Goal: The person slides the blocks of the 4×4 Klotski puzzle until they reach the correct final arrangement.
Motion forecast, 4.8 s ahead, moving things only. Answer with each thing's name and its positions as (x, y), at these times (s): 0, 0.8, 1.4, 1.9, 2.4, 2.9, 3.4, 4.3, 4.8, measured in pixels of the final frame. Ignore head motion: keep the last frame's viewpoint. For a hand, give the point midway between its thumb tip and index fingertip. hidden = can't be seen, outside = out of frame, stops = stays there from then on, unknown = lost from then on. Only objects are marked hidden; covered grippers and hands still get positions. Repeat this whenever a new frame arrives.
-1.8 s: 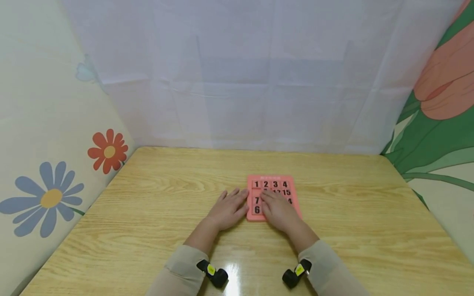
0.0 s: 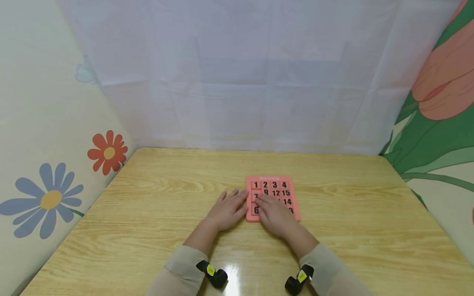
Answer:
pink number 6 tile: (256, 210) (256, 210) (256, 210) (257, 210) (257, 207) (257, 202) stops
right hand: (241, 202) (241, 197) (243, 207) (243, 218) (242, 215) (242, 211) (242, 209) (253, 215) (247, 215)

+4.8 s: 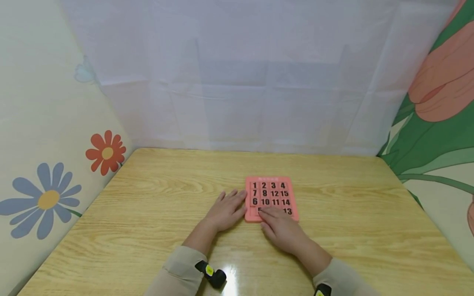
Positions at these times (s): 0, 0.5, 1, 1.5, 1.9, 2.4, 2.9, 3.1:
pink number 9 tile: (276, 210) (276, 210) (276, 211) (276, 211) (276, 211) (271, 211) (266, 211) (265, 212)
right hand: (244, 216) (239, 216) (244, 215) (257, 216) (257, 216) (252, 217) (246, 217) (246, 217)

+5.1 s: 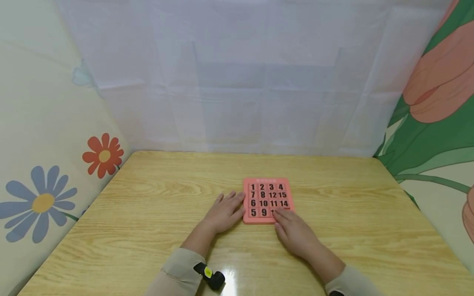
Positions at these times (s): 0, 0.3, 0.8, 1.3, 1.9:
right hand: (258, 217) (256, 217) (261, 211) (266, 200) (264, 199)

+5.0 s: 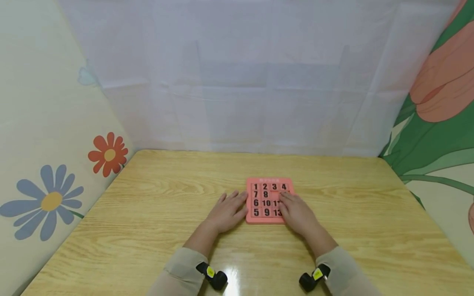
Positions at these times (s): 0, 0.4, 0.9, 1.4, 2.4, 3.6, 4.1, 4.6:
pink number 7 tile: (256, 194) (256, 194) (256, 194) (256, 194) (256, 194) (257, 194) (265, 194) (265, 195)
right hand: (263, 198) (266, 197) (253, 197) (244, 199) (254, 199) (237, 199) (244, 199) (246, 199)

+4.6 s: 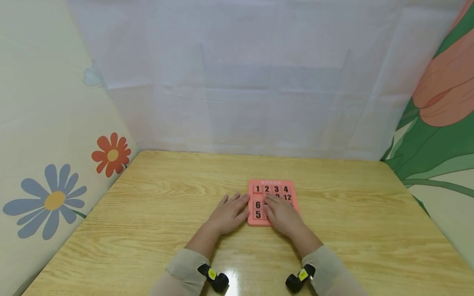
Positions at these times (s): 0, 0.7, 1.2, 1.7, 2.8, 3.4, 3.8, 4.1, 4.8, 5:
pink number 5 tile: (258, 215) (258, 215) (258, 215) (258, 215) (258, 215) (258, 214) (258, 211) (258, 208) stops
right hand: (248, 201) (246, 205) (241, 211) (241, 207) (241, 205) (242, 220) (242, 219) (241, 216) (241, 210) (245, 211)

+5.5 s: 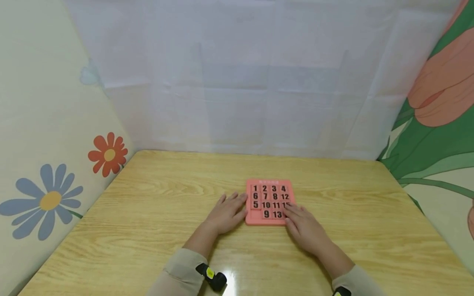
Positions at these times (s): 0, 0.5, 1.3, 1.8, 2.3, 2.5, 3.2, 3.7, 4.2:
pink number 9 tile: (267, 215) (267, 215) (260, 214) (256, 214) stops
pink number 13 tile: (277, 215) (277, 215) (271, 215) (267, 215) stops
pink number 14 tile: (288, 215) (288, 215) (281, 215) (278, 215) stops

